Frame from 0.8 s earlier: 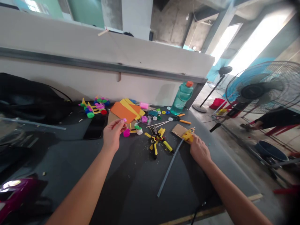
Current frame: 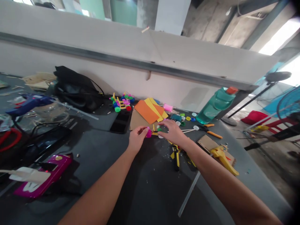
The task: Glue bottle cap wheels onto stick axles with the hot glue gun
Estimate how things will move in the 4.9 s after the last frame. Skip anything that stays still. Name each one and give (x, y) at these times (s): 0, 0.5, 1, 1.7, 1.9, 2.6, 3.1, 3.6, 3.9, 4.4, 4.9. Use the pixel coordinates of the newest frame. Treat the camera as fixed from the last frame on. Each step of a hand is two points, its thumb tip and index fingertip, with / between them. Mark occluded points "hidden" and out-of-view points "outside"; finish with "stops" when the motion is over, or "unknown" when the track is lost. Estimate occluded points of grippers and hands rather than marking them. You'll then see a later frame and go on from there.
left hand: (149, 129)/(148, 128) (149, 129)/(150, 129) (150, 130)/(150, 130) (150, 131)/(151, 130) (151, 131)/(151, 130) (151, 131)/(152, 130) (151, 131)/(152, 130) (152, 131)/(152, 130) (150, 130)/(151, 128) (148, 133)/(151, 132) (150, 134)/(153, 133)
right hand: (159, 132)/(159, 126) (153, 132)/(153, 130) stops

